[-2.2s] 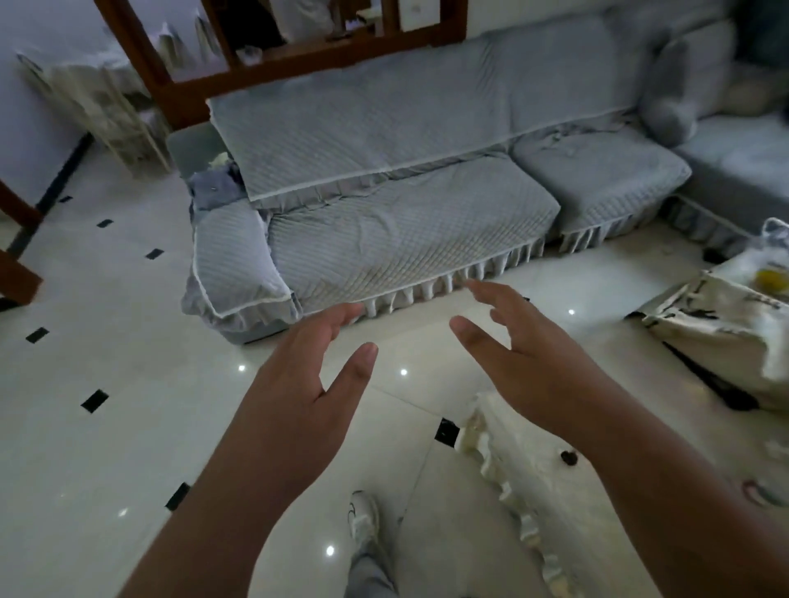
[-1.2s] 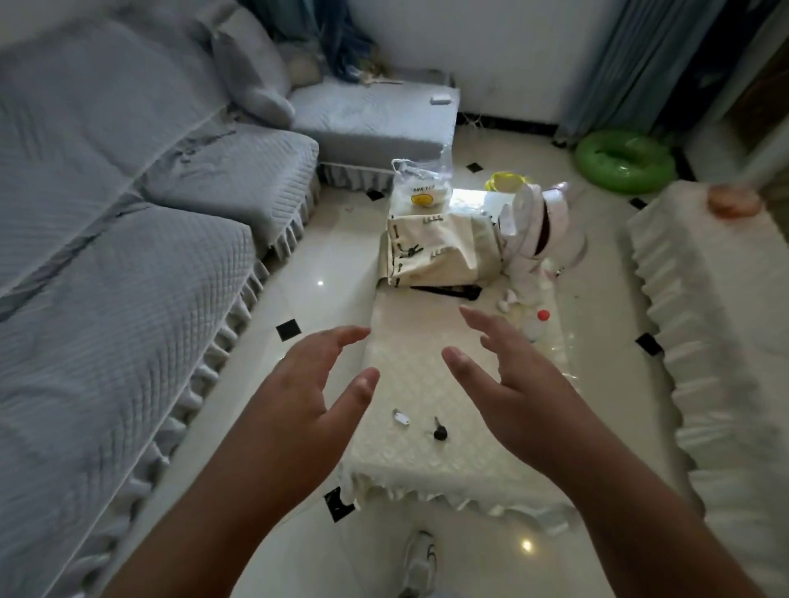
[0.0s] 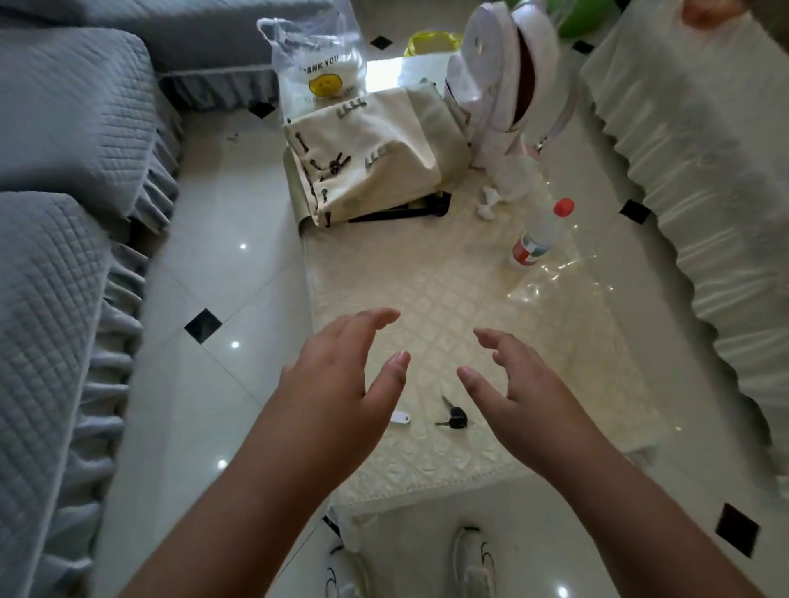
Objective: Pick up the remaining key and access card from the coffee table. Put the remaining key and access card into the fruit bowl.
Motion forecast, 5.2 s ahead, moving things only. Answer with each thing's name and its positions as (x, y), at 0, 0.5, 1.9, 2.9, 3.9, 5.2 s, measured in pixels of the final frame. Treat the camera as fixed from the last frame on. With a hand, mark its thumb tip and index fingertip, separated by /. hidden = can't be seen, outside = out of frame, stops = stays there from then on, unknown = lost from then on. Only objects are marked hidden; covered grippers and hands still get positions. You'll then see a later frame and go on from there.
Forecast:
black-headed keys on a ring: (456, 418) (456, 418) (437, 408) (520, 319) hidden hidden
small white access card tag with key: (399, 418) (399, 418) (398, 413) (470, 381) hidden hidden
left hand: (408, 353)/(402, 305) (404, 393)/(398, 366) (386, 414)/(390, 407) (450, 361)/(442, 332) unknown
right hand: (464, 368)/(476, 325) (464, 424)/(472, 409) (442, 414)/(445, 412) (547, 315)/(563, 302) unknown

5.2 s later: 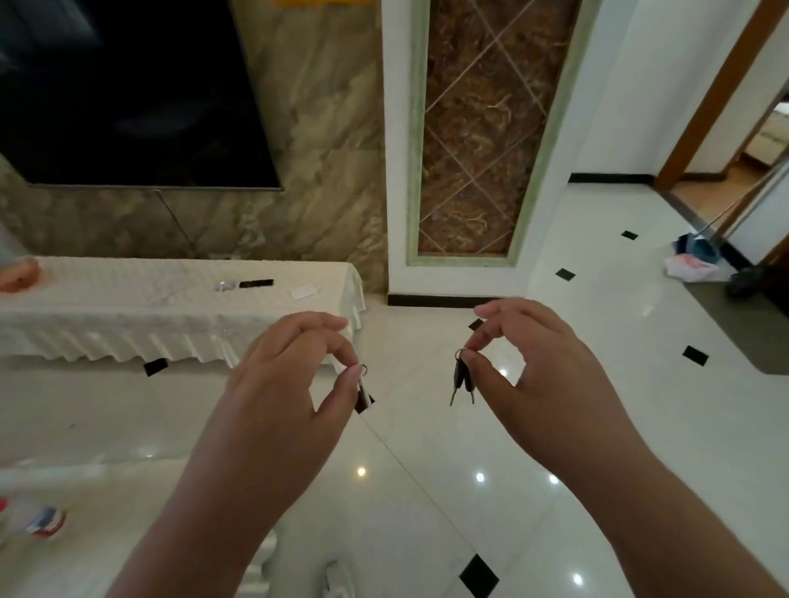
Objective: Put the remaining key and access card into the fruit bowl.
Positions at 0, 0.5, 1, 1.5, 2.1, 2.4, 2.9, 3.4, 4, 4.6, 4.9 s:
black-headed keys on a ring: (462, 376) (384, 238) (349, 185) (296, 152) (190, 175) (130, 177) (68, 175) (9, 146) outside outside outside
small white access card tag with key: (362, 392) (318, 233) (309, 187) (278, 158) (174, 182) (106, 187) (47, 178) outside outside outside outside
left hand: (360, 378)/(356, 374) (318, 232)/(316, 231) (307, 182)/(307, 180) (278, 158)/(276, 156) (169, 181)/(165, 176) (104, 188)/(99, 183) (45, 177)/(39, 174) outside outside outside outside
right hand: (468, 356)/(474, 353) (391, 230)/(392, 225) (352, 178)/(354, 176) (294, 149)/(295, 148) (186, 171)/(185, 167) (131, 176)/(129, 171) (66, 172)/(66, 169) (5, 143)/(3, 139) outside outside outside

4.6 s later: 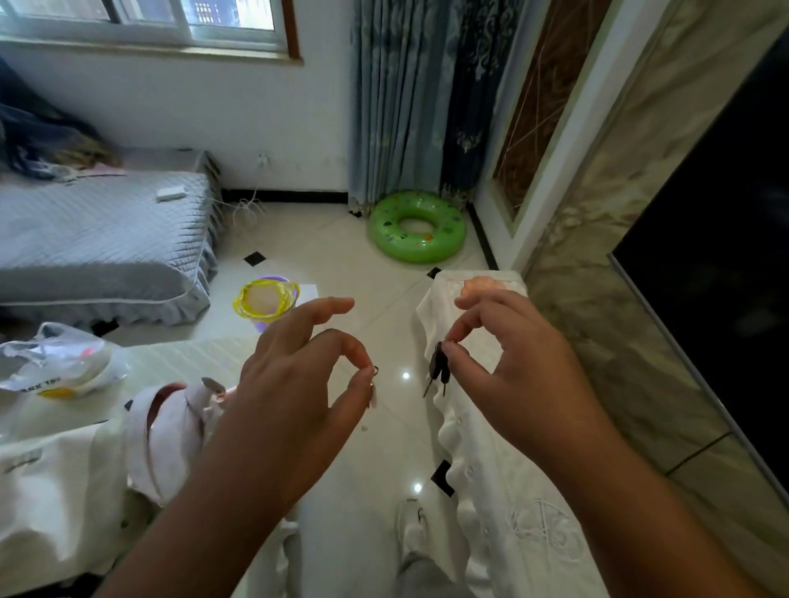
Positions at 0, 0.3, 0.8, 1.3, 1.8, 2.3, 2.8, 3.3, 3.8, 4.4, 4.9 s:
black-headed keys on a ring: (438, 367) (422, 274) (409, 170) (385, 101) (395, 84) (430, 62) (490, 69) (522, 96) (532, 171) (493, 263) (479, 287)
small white access card tag with key: (374, 391) (366, 286) (372, 170) (356, 111) (375, 86) (410, 62) (470, 82) (509, 110) (518, 173) (500, 248) (493, 260)
left hand: (371, 379)/(369, 370) (366, 281)/(363, 275) (371, 168)/(370, 162) (354, 103)/(356, 104) (376, 80)/(377, 78) (409, 61)/(409, 60) (470, 81)/(470, 79) (508, 111)/(510, 108) (520, 173)/(522, 171) (504, 247)/(504, 246) (496, 260)/(497, 258)
right hand: (445, 347)/(451, 343) (429, 265)/(433, 261) (413, 170)/(415, 165) (393, 112)/(396, 108) (404, 96)/(405, 94) (433, 69)/(435, 68) (492, 87)/(493, 85) (522, 120)/(523, 121) (528, 193)/(529, 190) (488, 279)/(490, 275) (475, 298)/(475, 301)

